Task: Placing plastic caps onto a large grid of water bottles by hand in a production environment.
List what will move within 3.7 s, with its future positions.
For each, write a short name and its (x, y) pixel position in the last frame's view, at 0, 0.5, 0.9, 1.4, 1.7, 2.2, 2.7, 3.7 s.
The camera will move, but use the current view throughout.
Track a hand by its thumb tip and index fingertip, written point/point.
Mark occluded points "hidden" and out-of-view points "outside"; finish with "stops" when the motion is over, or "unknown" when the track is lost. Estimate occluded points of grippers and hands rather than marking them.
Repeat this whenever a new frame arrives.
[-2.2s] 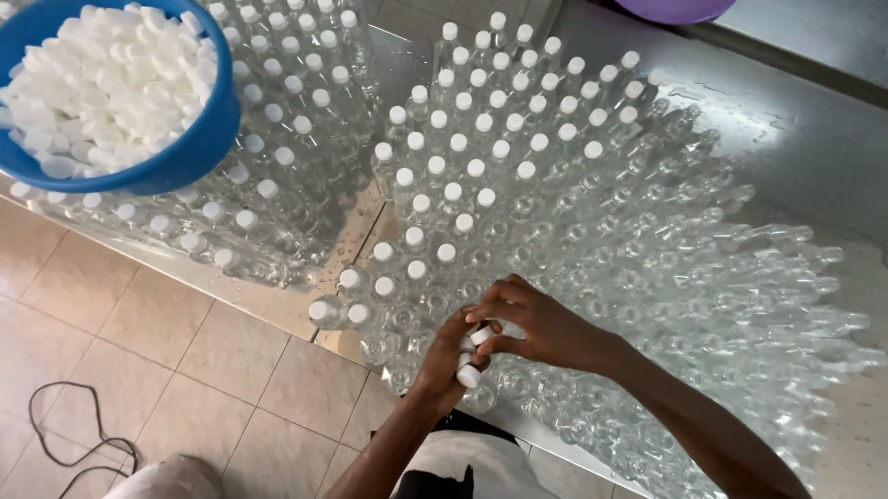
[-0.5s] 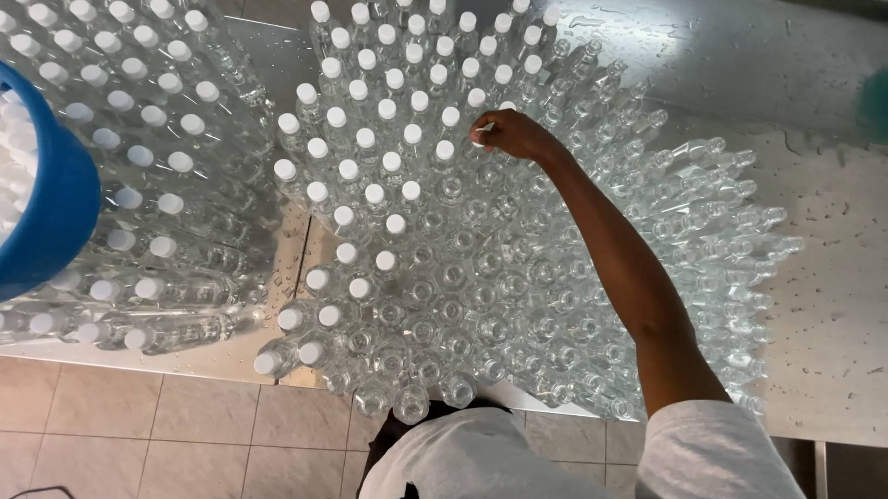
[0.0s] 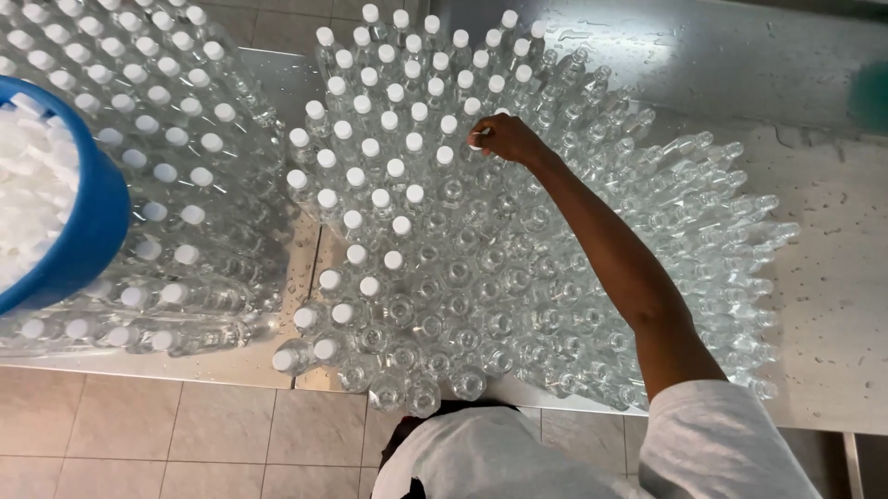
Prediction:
handful of white bottle caps: hidden (397, 402) (404, 419) (358, 413) (382, 397) (421, 384) (433, 386) (404, 401)
white bottle cap: hidden (390, 364) (448, 270) (455, 188) stops
white bottle cap: hidden hidden hidden hidden hidden hidden (426, 337) (443, 219)
right hand: (470, 143)/(470, 138) (402, 376)/(388, 341) (453, 274)/(444, 260) (449, 188)/(449, 185) (446, 188)/(446, 189) (450, 203)/(448, 185) (429, 347)/(422, 337) (445, 219)/(438, 215)

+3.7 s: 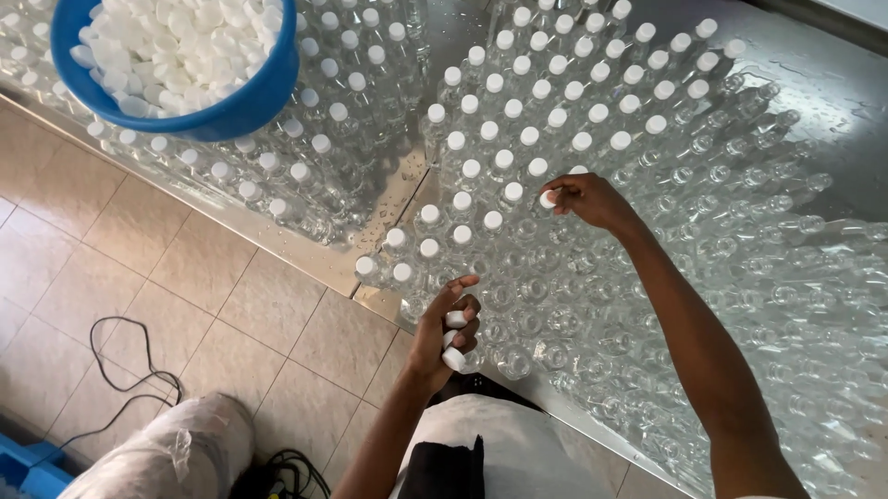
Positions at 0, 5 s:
handful of white bottle caps: (454, 340) (450, 309)
left hand: (459, 291)/(477, 281) (437, 277)/(451, 282)
right hand: (551, 199)/(546, 192) (499, 304)/(492, 287)

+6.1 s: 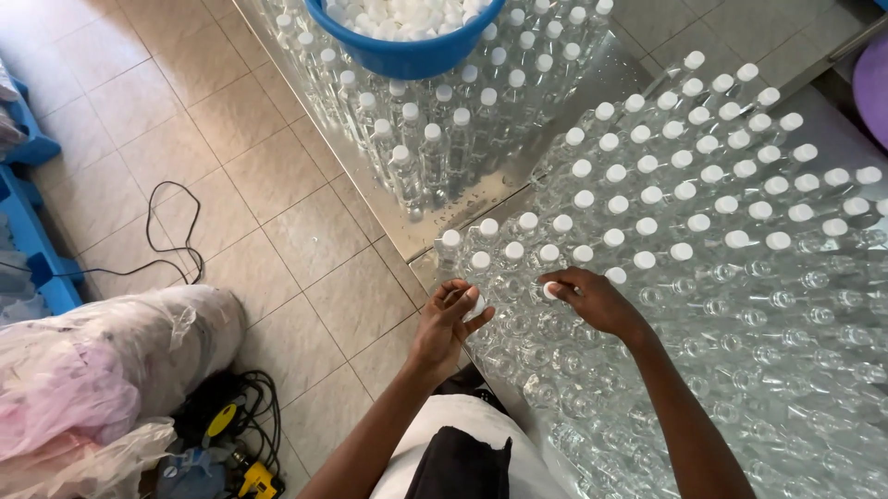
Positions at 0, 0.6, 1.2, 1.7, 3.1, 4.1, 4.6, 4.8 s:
handful of white bottle caps: hidden hidden hidden hidden hidden outside (404, 30) (452, 164)
white bottle cap: (472, 297) (504, 297) (518, 287) stops
left hand: (474, 290)/(466, 287) (509, 312)/(504, 282) (495, 294)/(482, 262) (464, 254)/(463, 233) outside outside outside (466, 120)/(487, 141)
right hand: (547, 286)/(538, 279) (541, 285)/(540, 273) (516, 287)/(513, 278) (510, 282)/(505, 275) (564, 351)/(572, 335) (513, 307)/(525, 284) (473, 242)/(482, 225) (469, 191)/(482, 173)

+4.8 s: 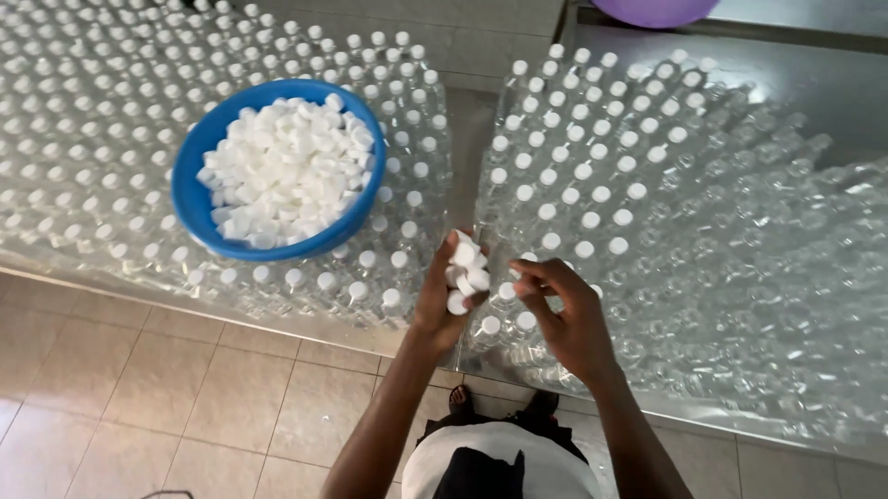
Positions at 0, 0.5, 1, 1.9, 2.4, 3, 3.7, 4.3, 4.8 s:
handful of white bottle caps: (466, 273) (499, 324) (508, 328) (603, 370) (613, 377) (515, 405) (536, 392) (550, 389) (539, 392)
white bottle cap: hidden (504, 316) (627, 282) (611, 277) (624, 273) stops
white bottle cap: hidden hidden hidden hidden (600, 335) (558, 346) (547, 342) (556, 344) (556, 344)
white bottle cap: hidden hidden hidden hidden hidden hidden hidden (562, 387) (594, 371)
left hand: (452, 234)/(474, 234) (494, 289)/(510, 288) (491, 296)/(503, 292) (578, 340)/(596, 333) (590, 331)/(610, 342) (491, 378)/(504, 369) (516, 359)/(531, 358) (532, 357)/(550, 358) (516, 358)/(534, 360)
right hand: (518, 284)/(513, 264) (502, 323)/(512, 300) (626, 281)/(623, 274) (611, 275)/(604, 276) (605, 344)/(590, 337) (554, 360)/(542, 337) (543, 356)/(545, 345) (568, 398)/(561, 373) (591, 371)/(588, 363)

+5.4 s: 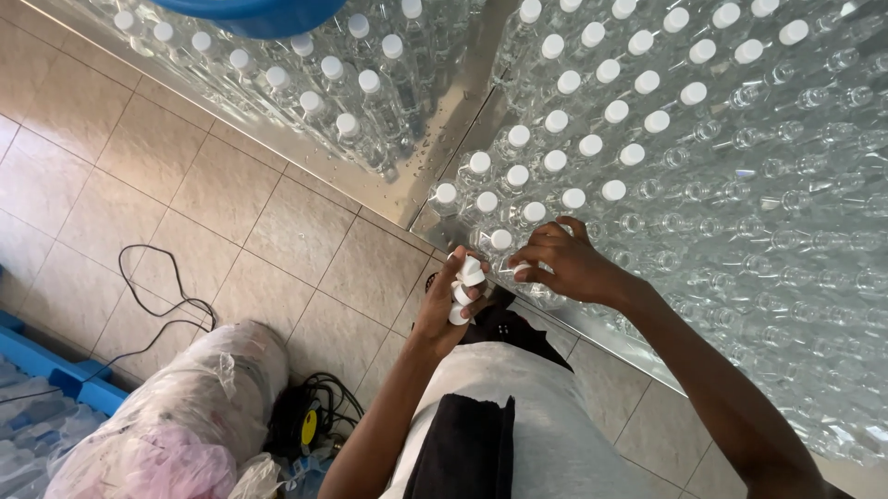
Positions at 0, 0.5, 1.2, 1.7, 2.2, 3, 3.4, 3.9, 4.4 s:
handful of white bottle caps: (465, 290) (486, 286) (490, 289) (472, 291) (483, 292) (507, 303) (496, 294) (511, 289) (540, 311)
white bottle cap: hidden hidden hidden hidden hidden (589, 246) (595, 228) stops
left hand: (458, 250)/(474, 258) (482, 246)/(500, 257) (485, 243)/(501, 256) (464, 250)/(481, 260) (481, 248)/(495, 251) (524, 257)/(530, 277) (505, 247)/(516, 262) (520, 242)/(530, 258) (565, 259)/(574, 291)
right hand: (512, 280)/(517, 268) (514, 274)/(521, 258) (560, 257)/(569, 235) (547, 246)/(545, 237) (554, 243)/(547, 235) (578, 255)/(584, 226) (593, 226)/(591, 216) (587, 222)/(587, 221) (568, 279)/(560, 251)

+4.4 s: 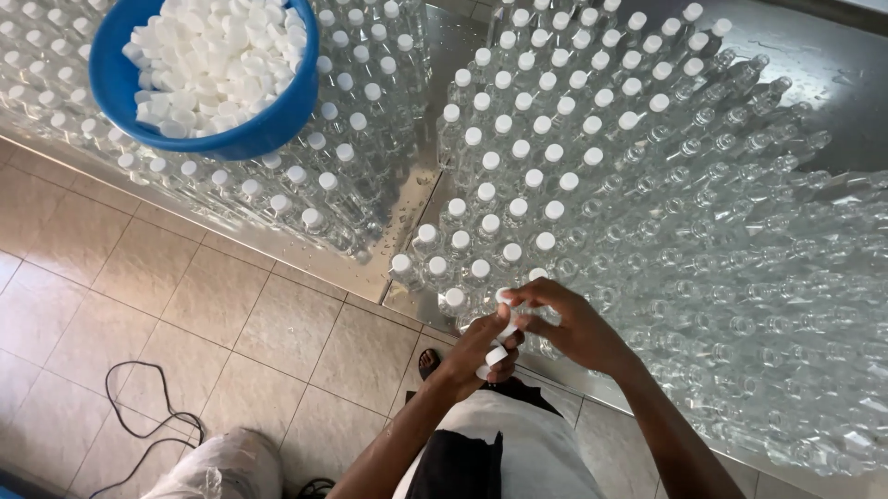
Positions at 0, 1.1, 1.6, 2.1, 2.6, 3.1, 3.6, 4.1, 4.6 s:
handful of white bottle caps: (495, 353) (487, 343) (485, 344) (459, 366) (471, 358) (497, 333) (558, 310) (534, 304) (513, 304)
white bottle cap: (509, 327) (574, 263) stops
white bottle cap: hidden hidden hidden (474, 338) (593, 242) (576, 228) (575, 231) (585, 230) (585, 230)
white bottle cap: hidden hidden hidden hidden hidden hidden hidden (566, 281) (593, 244)
left hand: (507, 302)/(524, 330) (497, 306)/(511, 311) (496, 308)/(520, 305) (470, 308)/(492, 342) (487, 315)/(501, 333) (504, 296)/(513, 305) (569, 283)/(573, 261) (551, 278)/(536, 281) (518, 270)/(517, 275)
right hand: (515, 320)/(505, 297) (570, 261)/(565, 252) (576, 258)/(564, 255) (486, 337)/(476, 309) (581, 253)/(590, 222) (578, 229)/(566, 226) (570, 230)/(565, 231) (570, 280)/(561, 252) (594, 244)/(584, 233)

